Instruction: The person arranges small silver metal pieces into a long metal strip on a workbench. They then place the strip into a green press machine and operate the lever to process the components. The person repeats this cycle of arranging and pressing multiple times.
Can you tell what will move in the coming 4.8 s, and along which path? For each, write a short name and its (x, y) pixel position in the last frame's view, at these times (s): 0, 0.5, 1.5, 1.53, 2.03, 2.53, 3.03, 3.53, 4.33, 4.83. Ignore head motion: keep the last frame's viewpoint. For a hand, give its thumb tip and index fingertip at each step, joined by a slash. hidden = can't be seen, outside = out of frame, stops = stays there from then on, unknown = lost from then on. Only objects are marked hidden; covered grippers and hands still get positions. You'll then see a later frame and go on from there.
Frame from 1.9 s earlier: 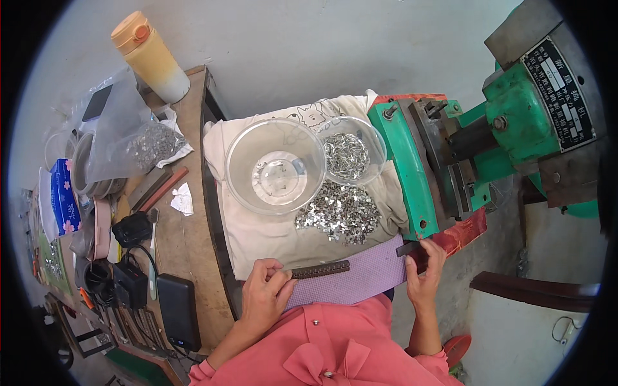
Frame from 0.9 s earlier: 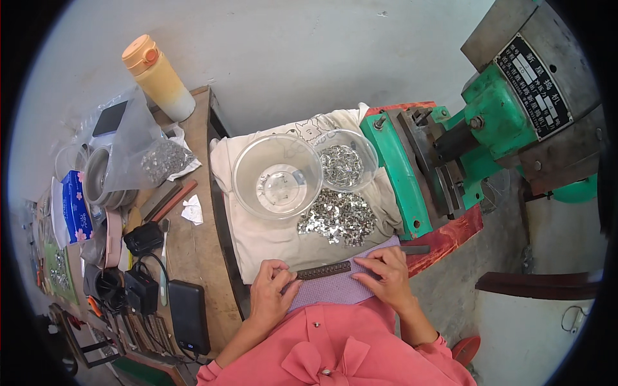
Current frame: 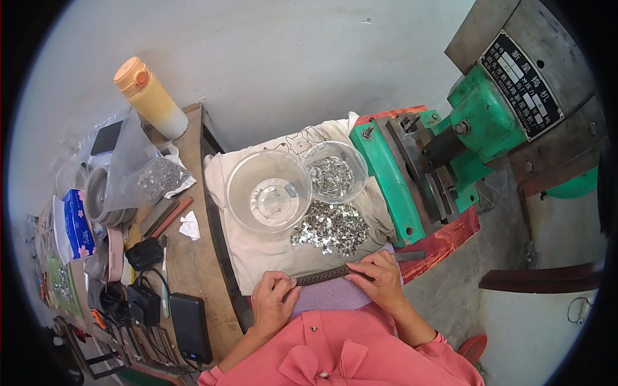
dark slotted metal die strip: (323, 276) (323, 275) (327, 274) (325, 274) (313, 277) (309, 274) (318, 283) (327, 285) (446, 215) (449, 240)
plain grey metal cover strip: (409, 256) (409, 256) (409, 258) (408, 256) (336, 275) (316, 279) (319, 279) (330, 281) (451, 214) (453, 239)
left hand: (300, 289)/(293, 286) (301, 289)/(292, 286) (302, 288)/(295, 282) (302, 287)/(295, 281) (292, 283)/(287, 285) (297, 283)/(288, 286) (298, 293)/(293, 284) (304, 292)/(305, 281) (429, 199)/(435, 192) (440, 218)/(437, 213)
right hand: (348, 279)/(350, 264) (349, 278)/(352, 264) (413, 265)/(416, 250) (414, 265)/(416, 251) (349, 282)/(347, 268) (328, 284)/(324, 273) (340, 284)/(343, 270) (347, 287)/(350, 276) (448, 230)/(458, 224) (445, 249)/(456, 244)

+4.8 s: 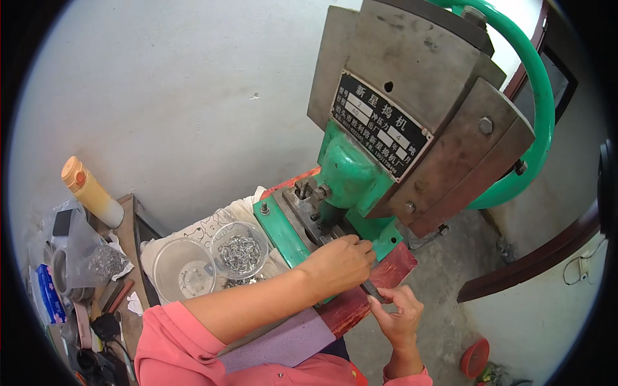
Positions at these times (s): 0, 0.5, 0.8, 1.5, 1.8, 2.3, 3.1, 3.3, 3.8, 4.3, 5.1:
plain grey metal cover strip: (371, 289) (343, 253) (349, 257) (345, 246) (352, 245) (353, 250) (344, 251) stops
sliding steel die holder: (335, 236) (335, 236) (347, 248) (350, 242) (356, 238) (355, 240) (347, 241) (345, 243) (346, 250) stops
left hand: (351, 272)/(349, 267) (333, 284)/(349, 257) (337, 284)/(351, 258) (353, 283)/(358, 258) (352, 278)/(358, 254) (353, 275)/(358, 253) (346, 278)/(353, 254) (345, 289)/(350, 262) (236, 350)/(231, 345) (231, 351)/(225, 346) (238, 351)/(232, 348)
right hand: (369, 297)/(379, 290) (366, 269)/(369, 254) (364, 249)/(362, 238) (379, 242)/(374, 241) (378, 237)/(374, 229) (376, 231)/(370, 228) (367, 232)/(362, 230) (369, 230)/(365, 229) (376, 278)/(375, 274) (279, 325)/(275, 319) (258, 344)/(258, 340)

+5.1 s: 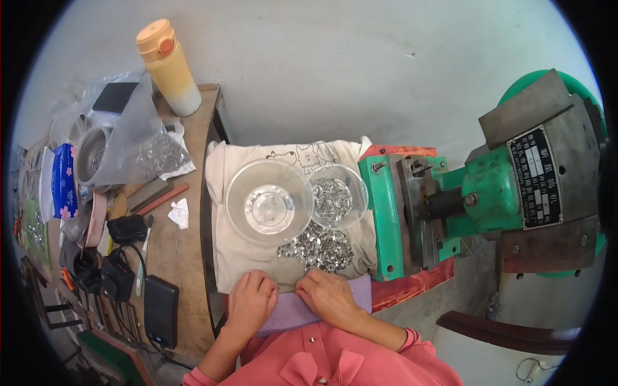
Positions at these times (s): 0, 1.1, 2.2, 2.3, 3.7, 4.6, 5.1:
green press handwheel: (550, 79) (550, 79) (550, 79) (550, 79) (550, 79) (572, 210) (560, 277)
left hand: (274, 292)/(270, 288) (316, 276)/(314, 274) (345, 273)/(350, 276) (345, 273)/(350, 276) (403, 313)/(395, 312) (410, 272)/(409, 218) (408, 267)/(410, 218)
right hand: (298, 292)/(302, 288) (363, 255)/(364, 250) (356, 277)/(356, 275) (355, 277)/(356, 275) (504, 296)/(494, 299) (568, 263)/(572, 256) unknown

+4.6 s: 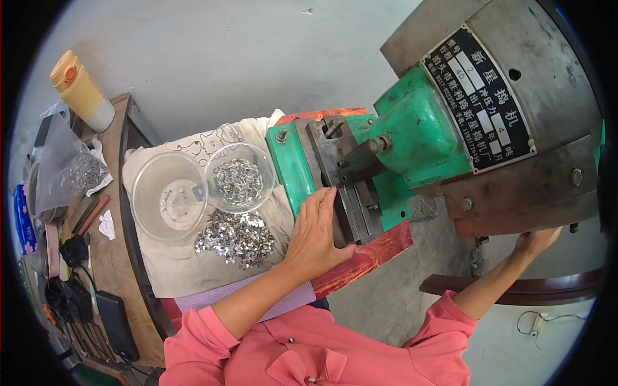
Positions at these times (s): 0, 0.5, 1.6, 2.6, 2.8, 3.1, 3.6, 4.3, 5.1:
plain grey metal cover strip: (355, 212) (357, 211) (352, 186) (348, 182) (350, 183) (347, 182) (346, 184) (345, 187) (352, 210)
green press handwheel: (567, 171) (544, 230) hidden (511, 3) (513, 4) (596, 165) (597, 174) (596, 168) (597, 143)
sliding steel die holder: (358, 210) (360, 210) (357, 188) (354, 184) (355, 185) (354, 185) (353, 186) (351, 189) (357, 208)
left hand: (351, 248)/(332, 187) (347, 242)/(334, 186) (349, 209)/(330, 156) (349, 207)/(331, 153) (348, 208)/(331, 153) (346, 207)/(329, 153) (347, 208)/(331, 153) (346, 209)/(329, 153) (343, 238)/(332, 184)
right hand: (550, 211)/(552, 203) (595, 168)/(583, 162) (593, 164)/(578, 160) (597, 137)/(586, 154) (600, 150)/(587, 161) (566, 199)/(552, 195) (594, 178)/(580, 180) (558, 205)/(547, 199) (586, 181)/(572, 180)

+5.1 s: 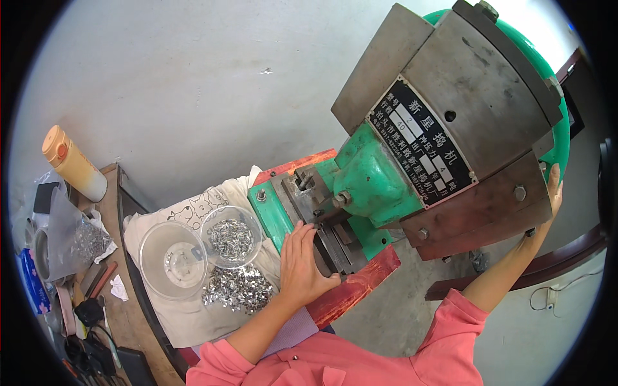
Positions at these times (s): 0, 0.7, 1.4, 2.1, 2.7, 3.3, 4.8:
plain grey metal cover strip: (335, 248) (332, 254) (344, 253) (344, 243) (350, 261) (368, 312) (180, 243)
green press handwheel: (560, 125) (583, 138) (517, 1) stops
left hand: (332, 273)/(314, 229) (331, 281)/(311, 235) (333, 287)/(336, 250) (337, 272)/(343, 246) (340, 274)/(345, 253) (354, 316)/(357, 296) (174, 263)/(176, 251)
right hand: (557, 162)/(544, 165) (517, 209)/(512, 199) (361, 237)/(356, 243) (360, 253)/(369, 252) (350, 277)/(359, 274) (368, 315)/(369, 310) (188, 241)/(186, 239)

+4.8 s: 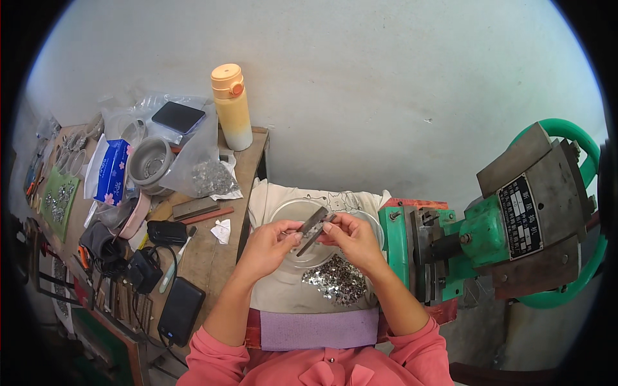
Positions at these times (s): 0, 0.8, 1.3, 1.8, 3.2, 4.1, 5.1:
dark slotted metal die strip: (311, 239) (293, 220) (282, 226) (278, 230) (283, 240) (291, 244) (335, 333)
plain grey metal cover strip: (312, 222) (350, 230) (341, 249) (347, 253) (311, 251) (318, 241) (378, 322)
left hand: (298, 236)/(301, 227) (292, 227)/(296, 221) (283, 233)/(281, 222) (281, 237)/(277, 222) (275, 235)/(281, 229) (284, 236)/(291, 233) (334, 333)/(332, 327)
right hand: (325, 223)/(319, 221) (369, 230)/(364, 219) (358, 251)/(357, 239) (361, 261)/(364, 250) (315, 267)/(308, 244) (319, 251)/(314, 231) (377, 329)/(381, 318)

